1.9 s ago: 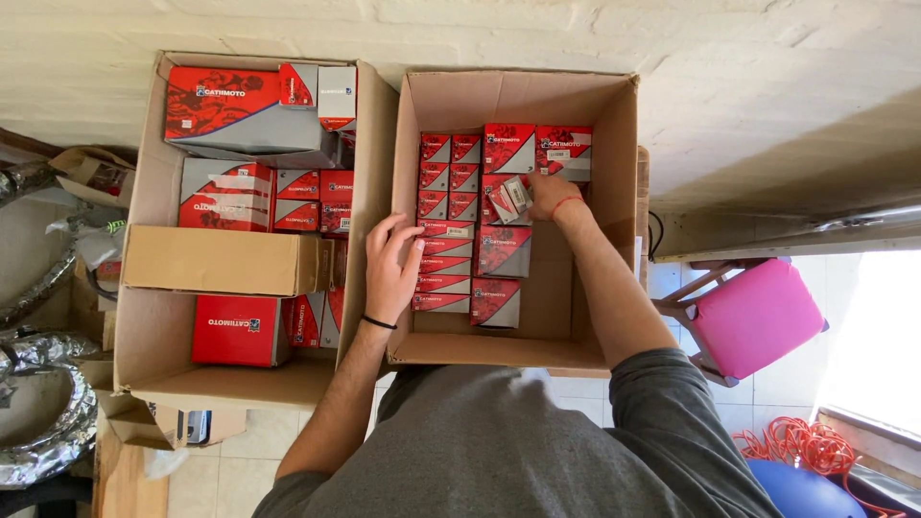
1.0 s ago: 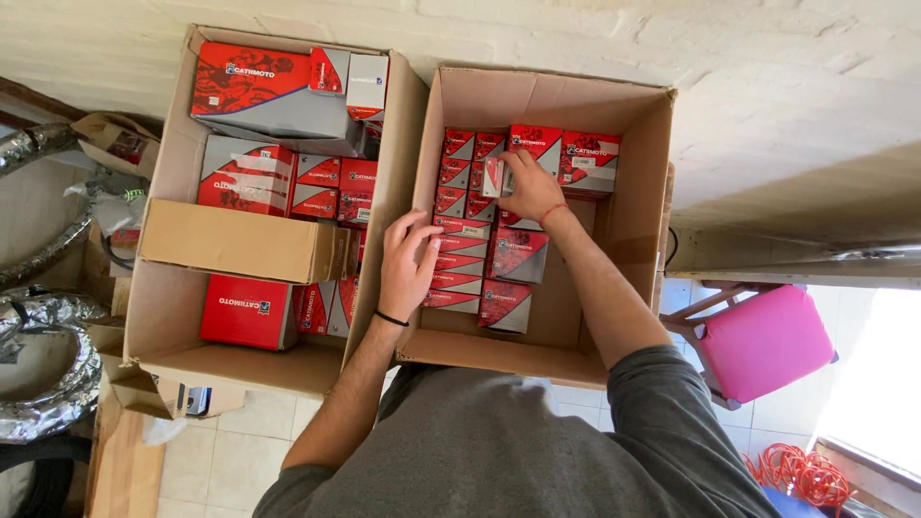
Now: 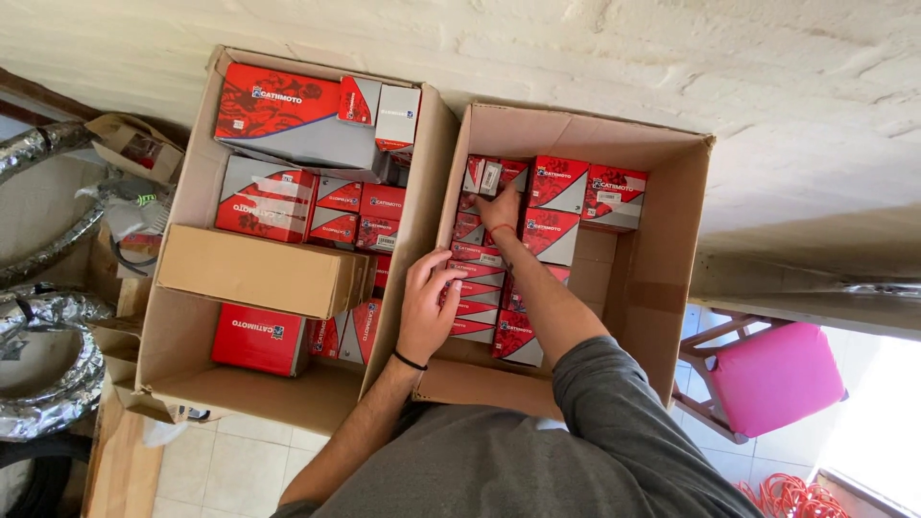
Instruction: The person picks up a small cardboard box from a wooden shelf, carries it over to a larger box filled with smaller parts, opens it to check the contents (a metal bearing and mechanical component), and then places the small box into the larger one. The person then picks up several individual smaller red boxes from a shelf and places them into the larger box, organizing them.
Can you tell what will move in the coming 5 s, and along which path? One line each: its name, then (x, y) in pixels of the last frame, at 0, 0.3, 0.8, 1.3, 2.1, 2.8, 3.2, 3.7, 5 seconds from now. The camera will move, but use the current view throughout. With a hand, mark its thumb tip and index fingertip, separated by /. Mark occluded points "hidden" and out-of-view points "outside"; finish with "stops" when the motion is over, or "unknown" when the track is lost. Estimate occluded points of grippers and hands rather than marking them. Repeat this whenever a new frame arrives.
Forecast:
left hand: (458, 281)/(466, 274) (456, 280)/(464, 275) (456, 282)/(465, 277) (456, 280)/(463, 274) (373, 383)/(381, 370) outside outside outside outside
right hand: (470, 195)/(500, 181) (471, 188)/(499, 176) (474, 196)/(505, 176) (561, 277)/(556, 263) (499, 433)/(489, 421) (428, 435)/(430, 425) (346, 475)/(349, 468) (203, 493)/(215, 485) outside

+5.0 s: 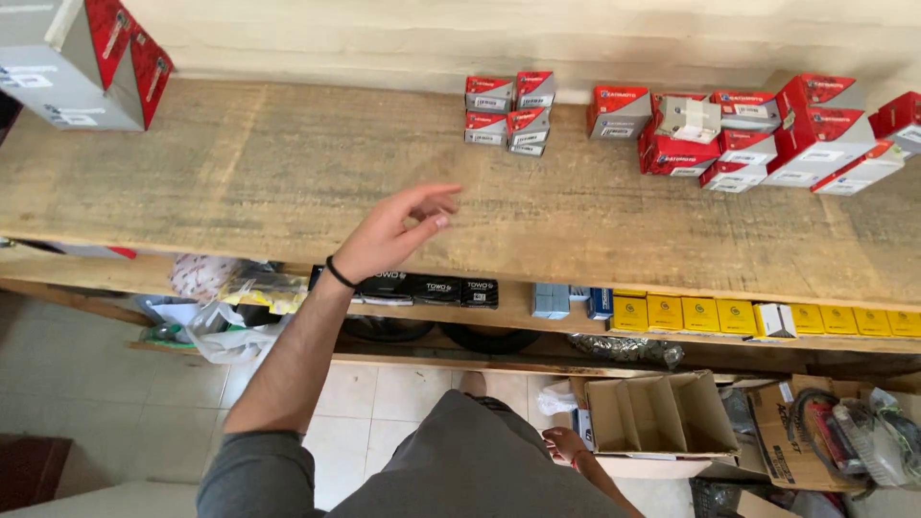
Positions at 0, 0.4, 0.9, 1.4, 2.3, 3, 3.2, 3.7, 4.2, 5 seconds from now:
small red and grey barcoded part box: (489, 94) (489, 94) (472, 95) (508, 208) outside outside outside outside outside hidden
left hand: (445, 218)/(460, 189) (471, 104)/(473, 60) (456, 110)/(466, 82) (483, 200)/(512, 192) outside outside outside outside outside unknown
right hand: (542, 431)/(538, 433) (545, 388)/(540, 389) (554, 386)/(550, 387) (534, 430)/(533, 431) outside outside outside outside outside outside

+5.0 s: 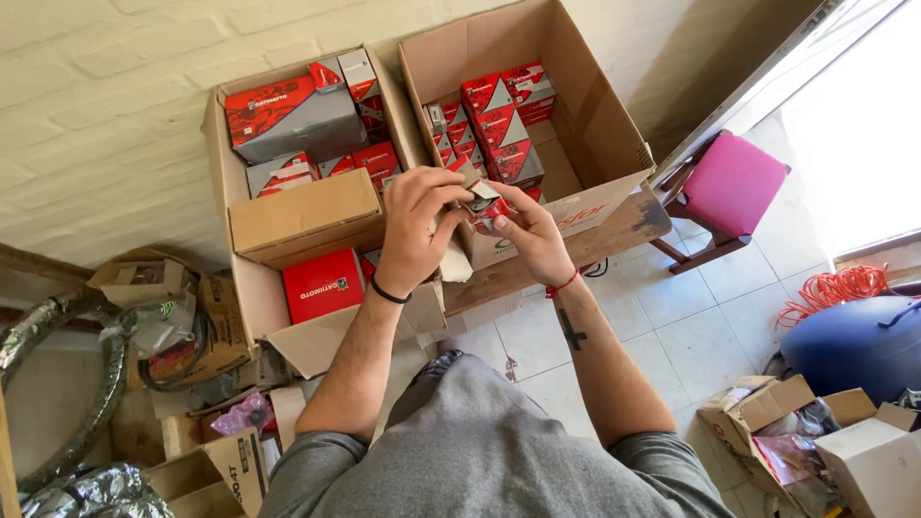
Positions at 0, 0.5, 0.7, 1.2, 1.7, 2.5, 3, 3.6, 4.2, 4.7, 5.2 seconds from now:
small red and grey barcoded part box: (485, 204) (474, 150) (485, 117) (490, 36) (500, 55) (509, 52) (500, 121) (521, 95) stops
metal bearing part in clear plastic bag: hidden (470, 162) (467, 135) (455, 115) (456, 75) (443, 106) (475, 97) (483, 91) (498, 78) (493, 64) (489, 82)
left hand: (471, 210)/(470, 195) (472, 173)/(482, 132) (475, 148)/(472, 106) (454, 114)/(458, 103) (455, 92)/(445, 76) (438, 114)/(428, 100) (469, 105)/(461, 93) (480, 98)/(466, 84) (493, 92)/(475, 78) (474, 92)/(466, 82) (459, 103)/(464, 95)
right hand: (493, 218)/(487, 181) (488, 174)/(476, 150) (499, 137)/(490, 125) (477, 66)/(483, 46) (514, 76)/(497, 70) (499, 110)/(499, 82) (502, 157)/(496, 132) (518, 87)/(512, 63) (526, 47)/(522, 49) (527, 58)/(527, 23) (533, 71)/(529, 72)

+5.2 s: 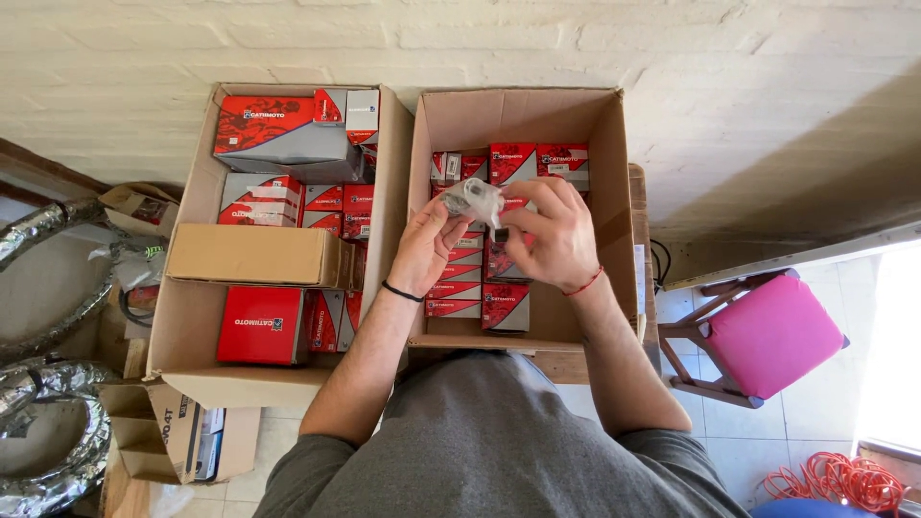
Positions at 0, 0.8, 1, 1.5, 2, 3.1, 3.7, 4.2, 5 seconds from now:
metal bearing part in clear plastic bag: (473, 201) (484, 211) (486, 210) (492, 213) (478, 211) (475, 202) (463, 201) (469, 210) (471, 210)
left hand: (441, 204)/(456, 190) (460, 213)/(456, 185) (458, 210)/(454, 183) (471, 223)/(465, 200) (418, 186)/(421, 187) (470, 221)/(464, 184) (460, 218)/(456, 184) (465, 224)/(459, 189) (462, 226)/(454, 191)
right hand: (515, 221)/(508, 222) (484, 229)/(494, 199) (487, 226)/(496, 201) (498, 222)/(497, 206) (497, 221)/(496, 203) (483, 228)/(500, 172) (481, 234)/(472, 234) (482, 222)/(485, 188) (529, 216)/(513, 166)

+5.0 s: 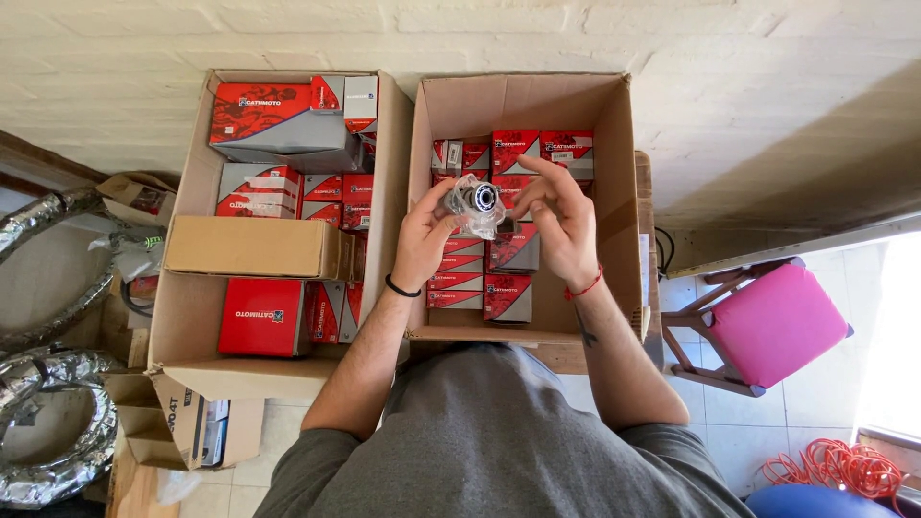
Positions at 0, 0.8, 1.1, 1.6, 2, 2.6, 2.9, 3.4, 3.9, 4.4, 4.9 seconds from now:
small red and grey barcoded part box: (507, 227) (507, 227) (507, 227) (507, 227) (507, 227) (507, 227) (507, 227) (507, 227) (501, 219) (496, 190) (496, 195)
metal bearing part in clear plastic bag: (475, 201) (482, 204) (485, 204) (469, 202) (471, 204) (481, 184) (475, 195) (536, 192) (547, 204) (512, 198) (506, 205)
left hand: (466, 218)/(458, 182) (487, 222)/(481, 189) (469, 203)/(482, 183) (451, 188)/(478, 186) (456, 188)/(483, 189) (486, 213)/(479, 182) (480, 212)/(472, 185) (475, 175)/(485, 174) (498, 209)/(500, 207) (493, 181)/(490, 186) (499, 180)/(497, 193)
right hand: (535, 209)/(519, 158) (488, 213)/(497, 181) (479, 216)/(481, 185) (476, 217)/(481, 178) (487, 197)/(490, 197) (536, 156)/(544, 146) (500, 197)/(490, 169) (550, 194)/(558, 172) (551, 207)/(556, 185) (532, 216)/(521, 207) (525, 209)/(510, 190)

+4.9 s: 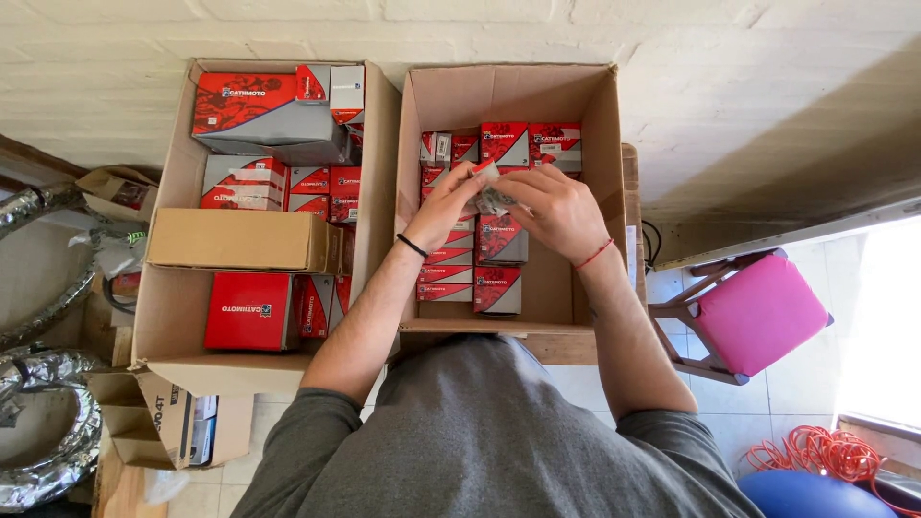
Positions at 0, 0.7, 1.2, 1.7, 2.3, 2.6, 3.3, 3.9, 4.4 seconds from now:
small red and grey barcoded part box: (484, 190) (480, 189) (477, 190) (478, 185) (486, 192) (491, 198) (485, 194) (485, 228) (462, 164)
left hand: (487, 175)/(485, 188) (474, 182)/(485, 177) (471, 183)/(483, 183) (456, 174)/(470, 168) (483, 193)/(479, 162) (478, 201)/(487, 177) (475, 199)/(480, 177) (496, 251)/(487, 192) (474, 196)/(467, 128)
right hand: (512, 203)/(498, 184) (505, 215)/(492, 199) (490, 204)/(486, 199) (480, 216)/(475, 182) (490, 217)/(485, 182) (495, 220)/(507, 161) (489, 218)/(493, 171) (487, 237)/(500, 178) (519, 192)/(530, 159)

